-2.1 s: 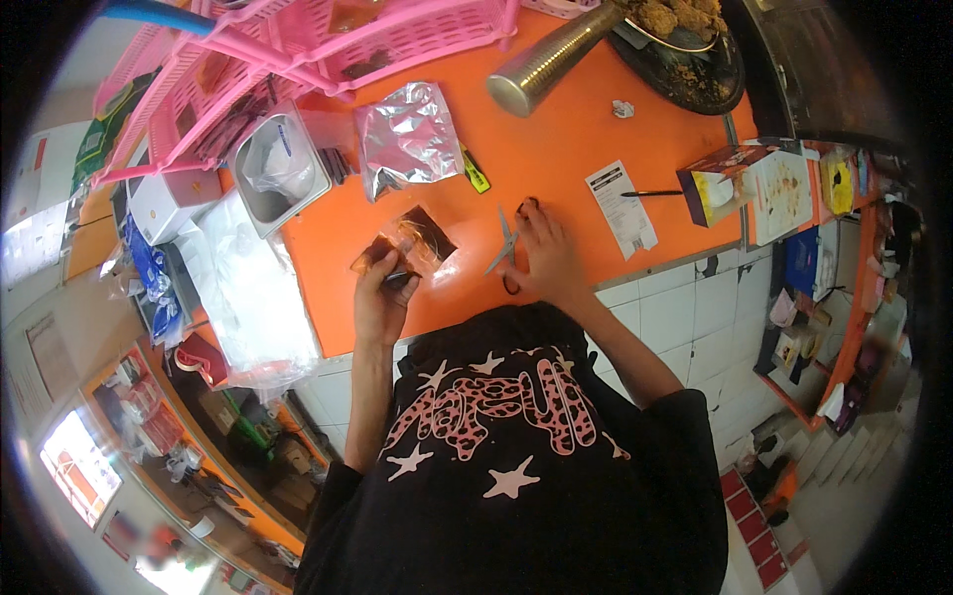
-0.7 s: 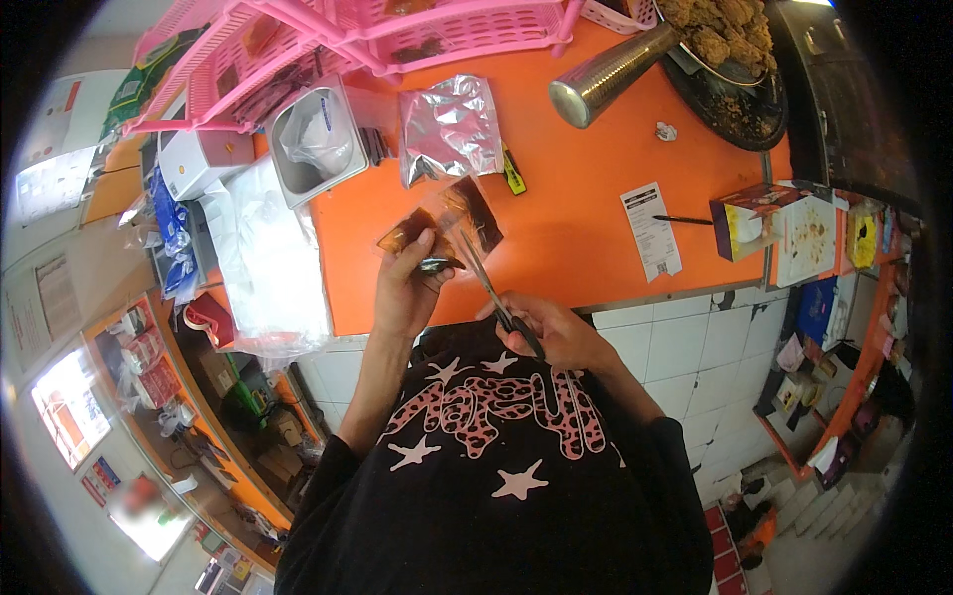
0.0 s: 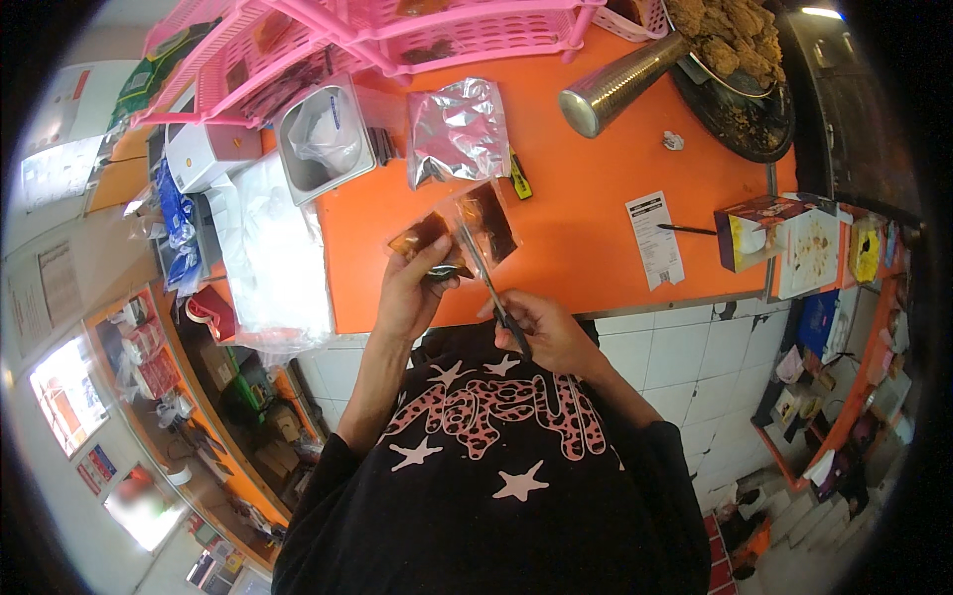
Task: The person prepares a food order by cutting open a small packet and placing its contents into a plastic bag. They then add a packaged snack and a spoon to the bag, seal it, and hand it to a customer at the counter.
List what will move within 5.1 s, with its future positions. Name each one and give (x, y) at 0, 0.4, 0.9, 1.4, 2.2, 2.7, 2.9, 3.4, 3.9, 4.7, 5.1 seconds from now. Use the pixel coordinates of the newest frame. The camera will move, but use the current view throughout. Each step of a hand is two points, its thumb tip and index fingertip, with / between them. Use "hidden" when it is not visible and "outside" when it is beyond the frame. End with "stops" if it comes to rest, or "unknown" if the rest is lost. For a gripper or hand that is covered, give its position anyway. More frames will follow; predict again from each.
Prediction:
black-handled scissors: (490, 287) (491, 280) (493, 281) (493, 281) (487, 275) (523, 251) (560, 259) (598, 228) (590, 215) stops
strip of dark sauce packets: (426, 244) (439, 254) (442, 262) (445, 269) (451, 255) (477, 257) (428, 157) outside outside hidden hidden
single dark sauce packet: (487, 223) (502, 235) (494, 247) (510, 244) (509, 239) (524, 256) (530, 262) (530, 262) (515, 261) hidden hidden
left hand: (439, 241)/(445, 223) (454, 253)/(461, 236) (455, 254)/(466, 245) (448, 255)/(475, 241) (459, 240)/(476, 240) (486, 244)/(502, 246) (437, 158)/(439, 129) outside outside (506, 108)/(479, 91) (526, 69)/(500, 50)
right hand: (491, 338)/(486, 318) (485, 332)/(481, 303) (490, 334)/(486, 308) (501, 338)/(485, 310) (476, 319)/(476, 290) (505, 281)/(508, 269) (555, 286)/(568, 271) (601, 256)/(611, 244) (521, 259)/(529, 236) (779, 252)/(784, 241) (735, 333)/(728, 338)

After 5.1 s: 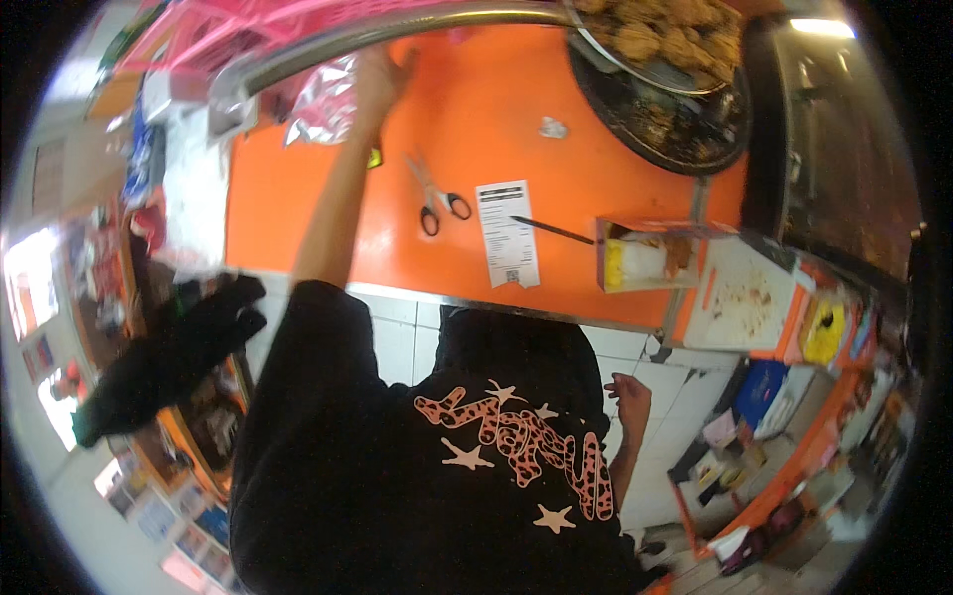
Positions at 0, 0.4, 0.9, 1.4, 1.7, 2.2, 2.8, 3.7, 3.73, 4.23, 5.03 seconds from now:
bundle of red tote bags: hidden hidden (326, 228) (326, 228) (326, 228) (326, 228) (326, 228) (326, 228) (326, 228) (337, 198) (328, 223)
left hand: (416, 51)/(399, 32) (419, 343)/(405, 338) (439, 390)/(436, 394) (434, 395)/(430, 401) (442, 374)/(436, 388) (409, 356)/(403, 370) (381, 330)/(375, 338) (381, 335)/(377, 340) stops
right hand: (619, 374)/(613, 378) (578, 318)/(583, 312) (525, 289)/(532, 293) (421, 263)/(429, 256) (387, 213)/(392, 202) (312, 188)/(308, 172) (314, 226)/(308, 192) (394, 211)/(399, 210) (396, 211)/(402, 211) (376, 153)/(376, 143) (392, 196)/(384, 188)

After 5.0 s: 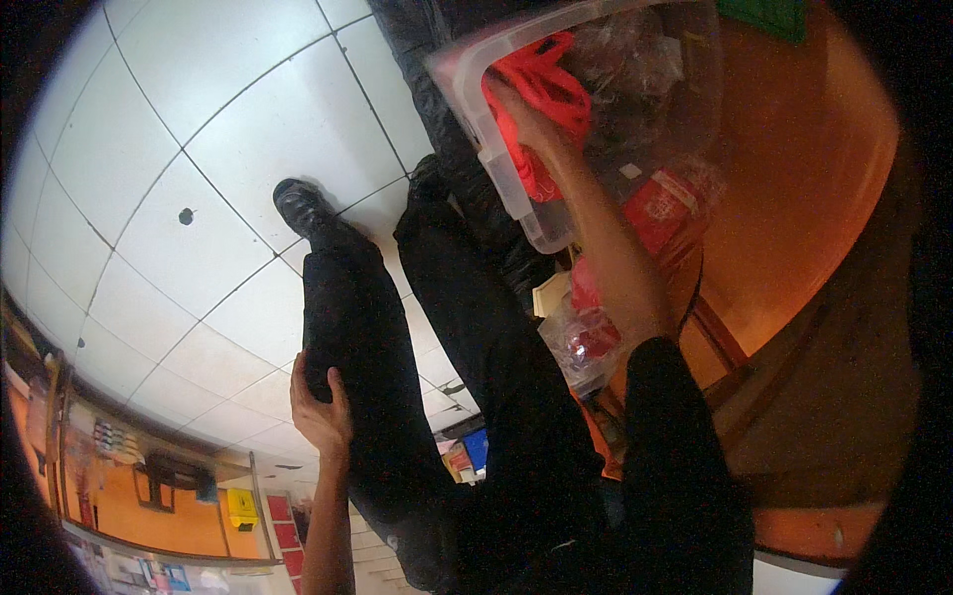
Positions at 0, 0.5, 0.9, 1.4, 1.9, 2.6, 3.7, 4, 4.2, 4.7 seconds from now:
crumpled clear plastic storage bag: (628, 71) (666, 67) (729, 38) (600, 87) (648, 73) (632, 89) (631, 86) (624, 101) stops
bunch of green sauce packets: hidden hidden hidden hidden hidden hidden hidden (618, 168) (626, 175) (563, 332)
left hand: (330, 369)/(302, 356) (329, 370)/(304, 355) (324, 376)/(302, 362) (323, 375)/(302, 361) (324, 372)/(307, 359) (327, 373)/(311, 360) (325, 373)/(313, 362) (325, 368)/(312, 358) (322, 372)/(309, 362) (347, 377)/(339, 347)
right hand: (503, 104)/(508, 77) (639, 90)/(652, 71) (640, 72)/(658, 52) (532, 139)/(530, 114) (626, 84)/(629, 85) (629, 104)/(615, 91) (617, 89)/(623, 84) (620, 155)/(641, 141) (625, 164)/(646, 146) (573, 358)/(594, 328)

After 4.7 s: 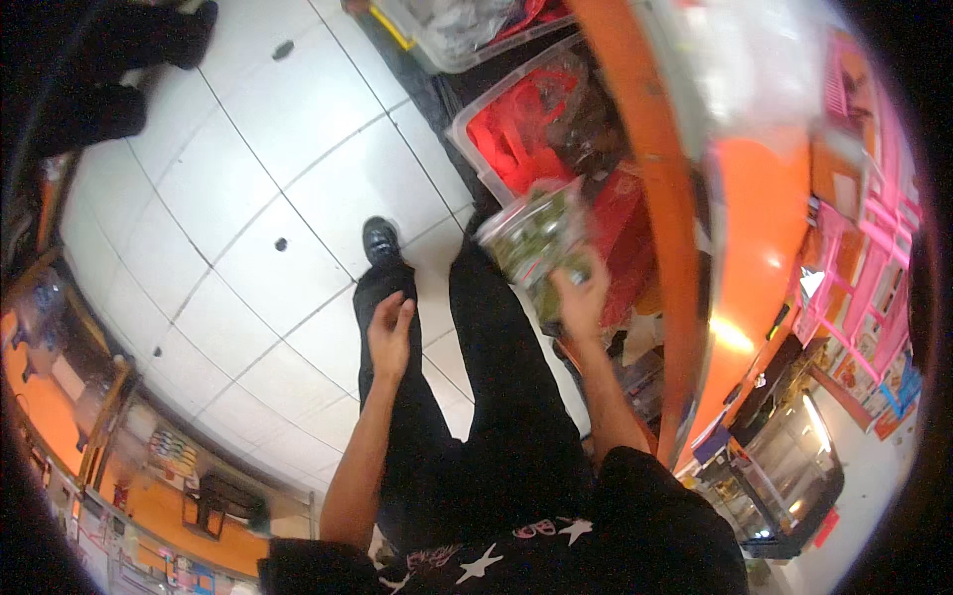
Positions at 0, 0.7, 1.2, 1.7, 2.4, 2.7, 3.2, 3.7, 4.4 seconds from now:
bunch of green sauce packets: (536, 242) (860, 496) (861, 313) (851, 281) (876, 341) (876, 341) hidden hidden hidden
single green sauce packet: hidden hidden hidden hidden (830, 265) (825, 370) (700, 486) (715, 456) (726, 434)
left hand: (406, 305)/(402, 296) (847, 377)/(842, 360) (853, 227)/(839, 226) (816, 212)/(816, 192) (851, 258)/(847, 223) (851, 358)/(858, 334) (684, 499)/(688, 485) (677, 484)/(684, 465) (739, 433)/(750, 411)
right hand: (554, 269)/(567, 249) (790, 441)/(806, 416) (813, 246)/(811, 234) (825, 225)/(819, 211) (830, 250)/(830, 258) (820, 386)/(823, 346) (698, 502)/(693, 492) (718, 463)/(716, 454) (730, 428)/(725, 425)

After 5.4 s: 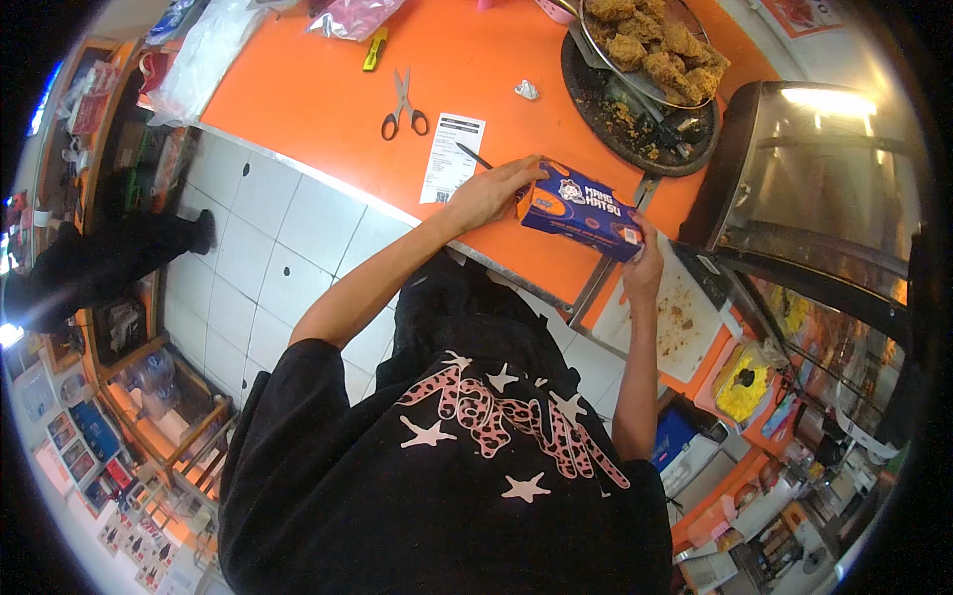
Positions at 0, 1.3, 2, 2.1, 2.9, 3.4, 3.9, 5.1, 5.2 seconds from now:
blue Mang Katsu food box: (582, 210) (572, 240) (307, 141) (294, 126) (295, 84) stops
translucent plastic carrier bag: hidden hidden hidden hidden (220, 38) (216, 33) outside (178, 69) (185, 68)
left hand: (518, 191)/(543, 171) (524, 236)/(515, 218) (262, 142)/(278, 144) (255, 129)/(271, 132) (225, 34)/(229, 29) (234, 22)/(233, 22) outside (171, 76)/(182, 66) (172, 80)/(180, 71)
right hand: (626, 241)/(634, 215) (602, 252)/(601, 246) (400, 237)/(414, 216) (387, 228)/(403, 212) (274, 114)/(279, 123) (222, 119)/(234, 119) (187, 47)/(205, 40) (168, 76)/(179, 78) (160, 84)/(171, 83)

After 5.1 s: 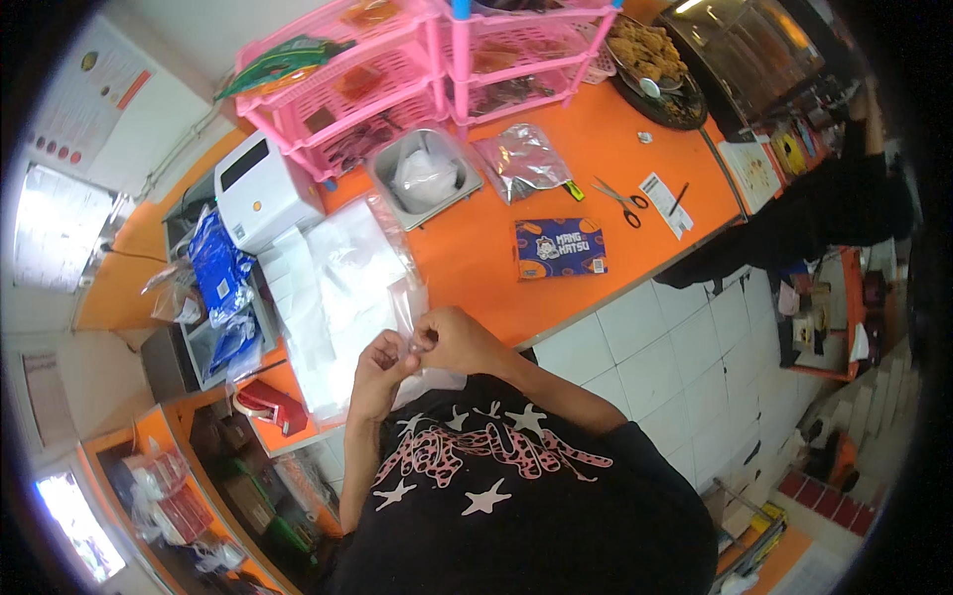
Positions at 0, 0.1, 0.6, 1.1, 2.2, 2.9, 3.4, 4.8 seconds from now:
blue Mang Katsu food box: (560, 248) (560, 248) (560, 248) (556, 249) (508, 351) (367, 282) (360, 324) (422, 268)
translucent plastic carrier bag: (410, 342) (423, 332) (418, 367) (421, 333) (344, 347) (331, 369) (338, 365) (462, 265)
left hand: (416, 354)/(408, 336) (407, 362)/(399, 348) (384, 327)/(381, 316) (392, 343)/(386, 328) (301, 338)/(312, 335) (280, 355)/(287, 347) (290, 342)/(301, 337) (392, 341)/(407, 311)
right hand: (405, 360)/(435, 345) (418, 372)/(450, 352) (417, 376)/(409, 356) (523, 260)/(525, 203) (492, 358)/(492, 317) (394, 303)/(390, 269) (355, 372)/(336, 336) (456, 239)/(429, 240)

